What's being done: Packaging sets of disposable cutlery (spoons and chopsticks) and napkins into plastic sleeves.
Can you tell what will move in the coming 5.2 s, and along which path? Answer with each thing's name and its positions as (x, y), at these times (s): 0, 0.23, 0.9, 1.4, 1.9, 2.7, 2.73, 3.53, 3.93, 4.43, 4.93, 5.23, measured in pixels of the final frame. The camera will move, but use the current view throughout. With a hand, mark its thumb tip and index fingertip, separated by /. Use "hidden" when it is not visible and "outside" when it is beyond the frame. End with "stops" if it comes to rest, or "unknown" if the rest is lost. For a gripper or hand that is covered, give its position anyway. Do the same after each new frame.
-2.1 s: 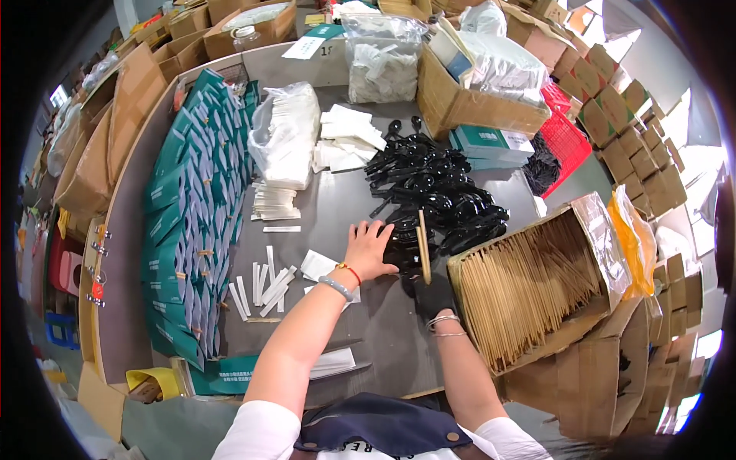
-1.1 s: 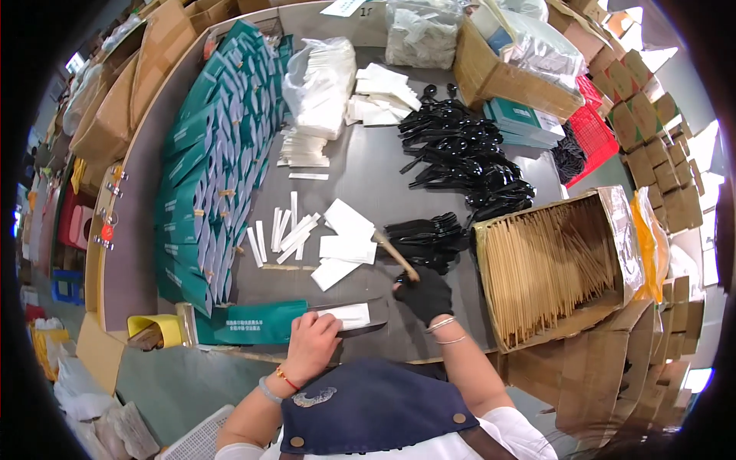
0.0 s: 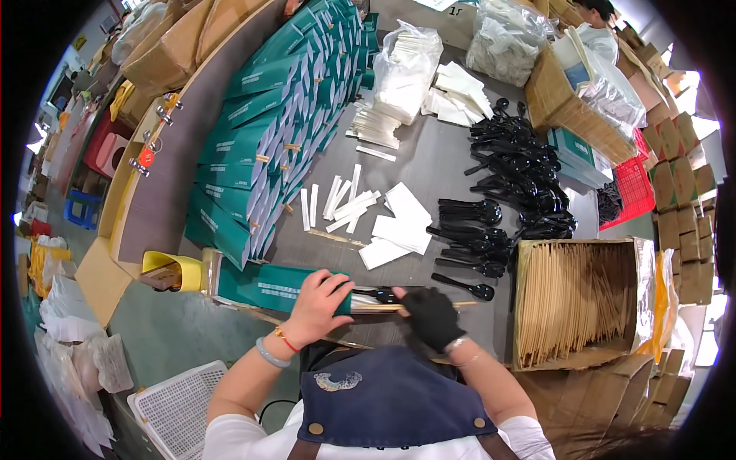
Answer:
clear plastic loading guide: (391, 310) (391, 310) (406, 284) (410, 287) (391, 302) (388, 297) stops
green cutlery sleeve: (287, 289) (300, 291) (251, 266) (223, 138) (223, 138) (258, 90) (262, 88) hidden hidden hidden hidden hidden
green cutlery sleeve: hidden hidden (318, 298) (318, 298) (281, 285) stops
pair of wooden chopsticks: (414, 306) (378, 308) hidden hidden hidden hidden hidden hidden hidden hidden hidden hidden
pair of wooden chopsticks: hidden hidden hidden hidden hidden hidden hidden hidden (521, 288) (430, 279) (439, 262) (435, 263)
black plastic spoon: (466, 286) (466, 286) (466, 286) (466, 286) (466, 286) (466, 286) (466, 286) (466, 286) (466, 286) (462, 285) (450, 272) (445, 272)
folded white napkin: hidden hidden hidden hidden hidden hidden hidden (378, 254) (378, 254) (382, 251) (386, 297) (386, 297)
white wrapped toothpick: hidden hidden hidden hidden hidden hidden hidden (347, 211) (368, 233) (391, 234) (387, 246) (372, 261)
left hand: (347, 322)/(354, 286) (357, 320)/(366, 284) (319, 287)/(333, 280) (339, 294)/(329, 261) (348, 299)/(321, 261) (231, 129)/(235, 114) (232, 127)/(240, 111) (331, 228)/(328, 226) (354, 237)/(351, 234) (376, 237)/(372, 226) (377, 258)/(372, 248) (367, 264)/(365, 260)
right hand: (401, 317)/(395, 294) (407, 314)/(404, 301) (438, 314)/(450, 280) (441, 316)/(458, 284) (418, 324)/(427, 292) (511, 297)/(524, 282) (522, 297)/(535, 284) (567, 315)/(570, 314) (498, 307)/(496, 304) (458, 300)/(463, 290) (450, 285)/(457, 276) (445, 287)/(451, 279)

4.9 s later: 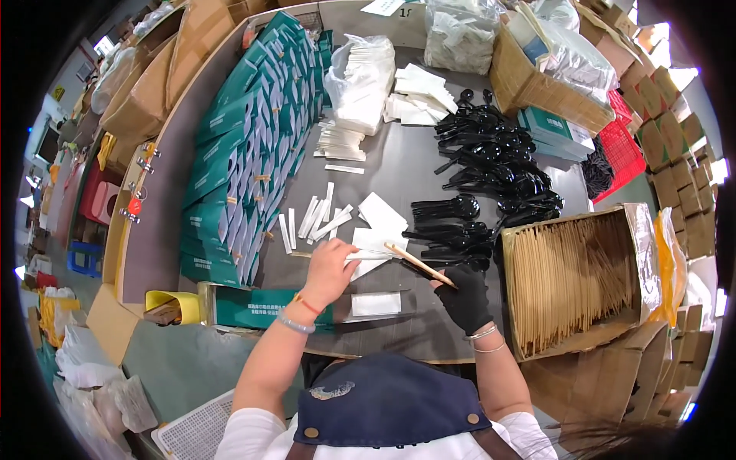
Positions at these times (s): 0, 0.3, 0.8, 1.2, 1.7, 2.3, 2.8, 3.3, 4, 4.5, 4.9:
clear plastic loading guide: (374, 307) (374, 307) (374, 307) (374, 307) (376, 305) (381, 288) (364, 306) (376, 308) stops
green cutlery sleeve: (271, 308) (271, 308) (275, 308) (289, 307) (298, 311) (215, 161) (209, 164) hidden hidden hidden hidden
pair of wooden chopsticks: (420, 264) (418, 266) (375, 297) (368, 312) hidden hidden hidden hidden hidden hidden hidden
pair of wooden chopsticks: hidden hidden hidden hidden hidden hidden hidden hidden (594, 253) (432, 251) (432, 254)
black plastic spoon: (423, 274) (420, 275) (368, 300) (363, 299) hidden hidden hidden hidden hidden hidden hidden
black plastic spoon: hidden hidden hidden hidden hidden hidden hidden hidden (454, 264) (440, 265) (440, 252)
folded white napkin: hidden hidden hidden hidden hidden hidden (369, 262) (369, 262) (369, 262) (364, 265) (369, 306)
white wrapped toothpick: (368, 256) (355, 273) (366, 308) hidden hidden hidden hidden hidden hidden hidden hidden
white wrapped toothpick: hidden hidden hidden hidden hidden hidden hidden (334, 219) (362, 258) (360, 263) (366, 301)
left hand: (360, 270)/(354, 260) (351, 277)/(348, 273) (343, 334)/(344, 311) (351, 330)/(352, 293) (351, 319)/(375, 298) (236, 211)/(232, 190) (338, 306)/(304, 272) (332, 234)/(329, 232) (356, 277)/(349, 273) (356, 278)/(345, 261) (353, 313)/(356, 297)
right hand: (435, 285)/(440, 276) (430, 288)/(436, 279) (403, 311)/(401, 292) (390, 318)/(383, 305) (380, 324)/(385, 291) (419, 311)/(431, 276) (391, 322)/(398, 289) (525, 270)/(539, 258) (582, 294)/(589, 290) (455, 267)/(460, 259) (464, 267)/(460, 254)

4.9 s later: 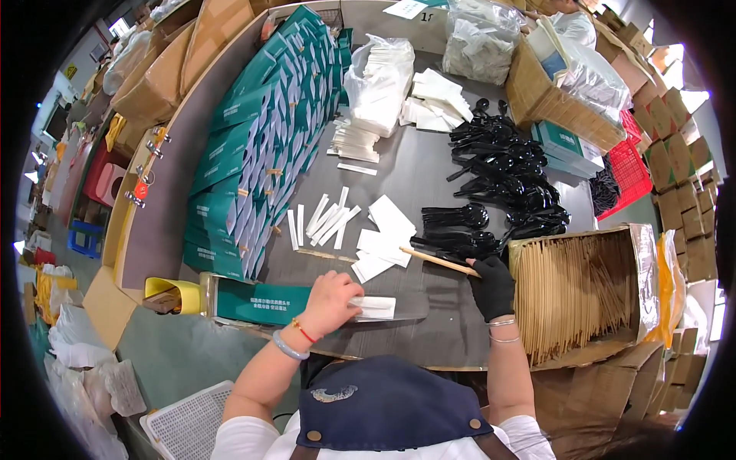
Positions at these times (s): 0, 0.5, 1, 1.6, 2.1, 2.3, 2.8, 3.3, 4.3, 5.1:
clear plastic loading guide: (391, 310) (391, 310) (391, 310) (381, 281) (395, 291) (389, 294) (362, 311) (377, 310) stops
green cutlery sleeve: (274, 304) (272, 304) (292, 308) (240, 262) hidden hidden hidden hidden hidden hidden
green cutlery sleeve: hidden hidden hidden (300, 307) (277, 302) stops
pair of wooden chopsticks: (439, 261) (370, 299) (379, 316) hidden hidden hidden hidden hidden hidden hidden
pair of wooden chopsticks: hidden hidden hidden hidden hidden hidden hidden hidden (556, 253) (358, 286)
black plastic spoon: (449, 260) (373, 303) (369, 304) hidden hidden hidden hidden hidden hidden hidden
folded white napkin: hidden hidden hidden hidden hidden hidden (374, 267) (374, 267) (390, 280) (369, 312)
white wrapped toothpick: hidden hidden hidden hidden hidden hidden hidden (338, 223) (376, 275) (366, 309)
left hand: (356, 314)/(360, 298) (339, 337)/(342, 311) (350, 329)/(357, 294) (308, 276)/(318, 269) (357, 316)/(339, 276) (354, 310)/(327, 274) (347, 315)/(316, 277) (330, 238)/(326, 235) (377, 285)/(371, 274) (345, 334)/(352, 319)
right hand: (470, 276)/(468, 263) (398, 311)/(399, 295) (409, 317)/(411, 308) (413, 310)/(427, 276) (430, 317)/(438, 283) (425, 318)/(431, 283) (385, 329)/(390, 297) (546, 297)/(554, 293) (540, 297)/(547, 288) (390, 303)/(394, 296)

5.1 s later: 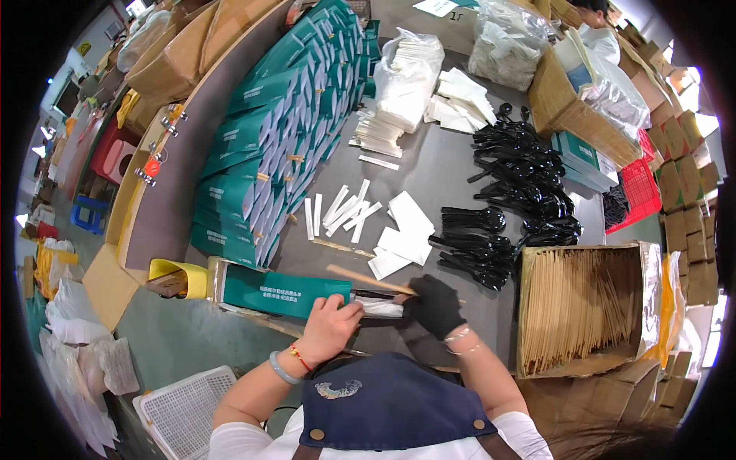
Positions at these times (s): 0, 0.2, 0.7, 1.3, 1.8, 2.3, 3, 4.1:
clear plastic loading guide: (382, 313) (382, 313) (382, 313) (395, 308) (402, 297) (365, 305) (393, 310) (393, 310)
green cutlery sleeve: (287, 293) (285, 294) (297, 299) (308, 301) hidden hidden hidden hidden
pair of wooden chopsticks: (370, 281) (484, 298) (382, 310) hidden hidden hidden hidden hidden
black plastic spoon: (382, 294) (398, 301) (380, 298) hidden hidden hidden hidden hidden
folded white napkin: hidden hidden hidden hidden hidden (390, 262) (390, 262) (391, 307)
white wrapped toothpick: hidden hidden hidden hidden hidden hidden (389, 229) (390, 308)
left hand: (354, 329)/(362, 314) (344, 326)/(348, 297) (364, 327)/(368, 290) (361, 316)/(377, 309) (346, 293)/(326, 252) (353, 300)/(329, 261) (392, 249)/(392, 237) (372, 312)/(375, 307)
right hand: (401, 300)/(405, 293) (441, 303)/(445, 290) (397, 320)/(389, 307) (398, 323)/(404, 293) (428, 322)/(444, 290) (373, 325)/(383, 292) (562, 327)/(569, 324) (531, 265)/(538, 267)

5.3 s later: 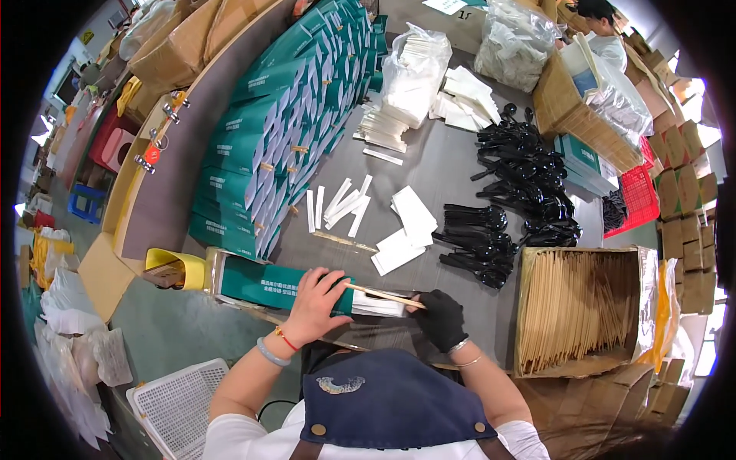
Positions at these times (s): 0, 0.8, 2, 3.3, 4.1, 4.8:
clear plastic loading guide: (385, 308) (385, 308) (395, 302) (402, 302) stops
green cutlery sleeve: (283, 286) (312, 292) hidden hidden hidden hidden
green cutlery sleeve: hidden hidden (282, 288) (287, 287) (287, 287) (304, 291)
pair of wooden chopsticks: hidden hidden hidden (580, 282) (371, 300) (392, 309)
folded white napkin: (398, 258) (398, 258) (398, 258) (398, 258) (386, 309) hidden
white wrapped toothpick: hidden hidden hidden (394, 261) (382, 308) hidden
left hand: (345, 320)/(347, 282) (370, 316)/(384, 285) (351, 300)/(324, 260) (385, 271)/(383, 257) (357, 330)/(367, 312) (362, 319)/(374, 283)
right hand: (411, 308)/(413, 299) (388, 317)/(393, 307) (421, 324)/(429, 294) (564, 316)/(565, 311) (404, 304)/(404, 297) (407, 314)/(412, 307)

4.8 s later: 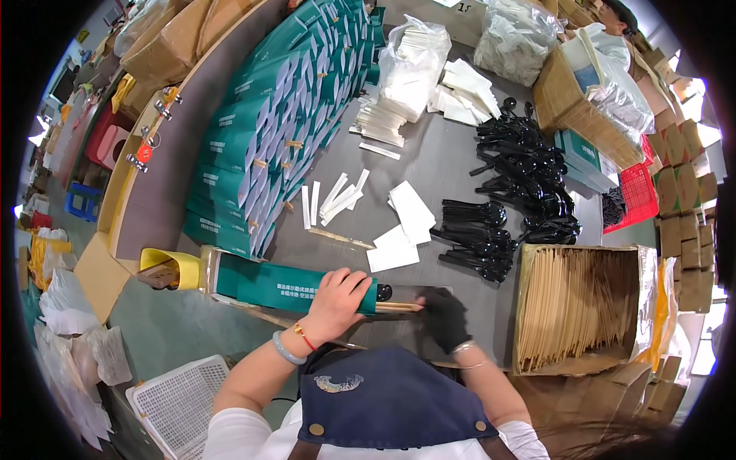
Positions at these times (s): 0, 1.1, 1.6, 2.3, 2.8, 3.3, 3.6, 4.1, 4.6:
clear plastic loading guide: (405, 298) (395, 296) (374, 305) (408, 304) stops
pair of wooden chopsticks: hidden hidden hidden hidden hidden hidden hidden (592, 290) (511, 264)
folded white napkin: hidden (412, 212) (412, 212) (412, 212) (402, 227) (394, 229) (390, 303) stops
white wrapped toothpick: hidden hidden (344, 204) (404, 203) (400, 230) (392, 237) (392, 302) stops
left hand: (361, 316)/(373, 281) (349, 298)/(320, 258) (347, 237)/(337, 216) (382, 201)/(387, 197) (380, 240)/(385, 228) (380, 251)/(379, 235) (378, 306)/(389, 287) (430, 237)/(428, 237) (438, 235)/(439, 239)
right hand: (406, 312)/(411, 304) (420, 321)/(433, 289) (407, 304)/(417, 274) (556, 327)/(562, 324) (559, 326)/(565, 324) (561, 323)/(567, 319) (558, 324)/(564, 321) (572, 318)/(574, 318) (489, 292)/(486, 287)

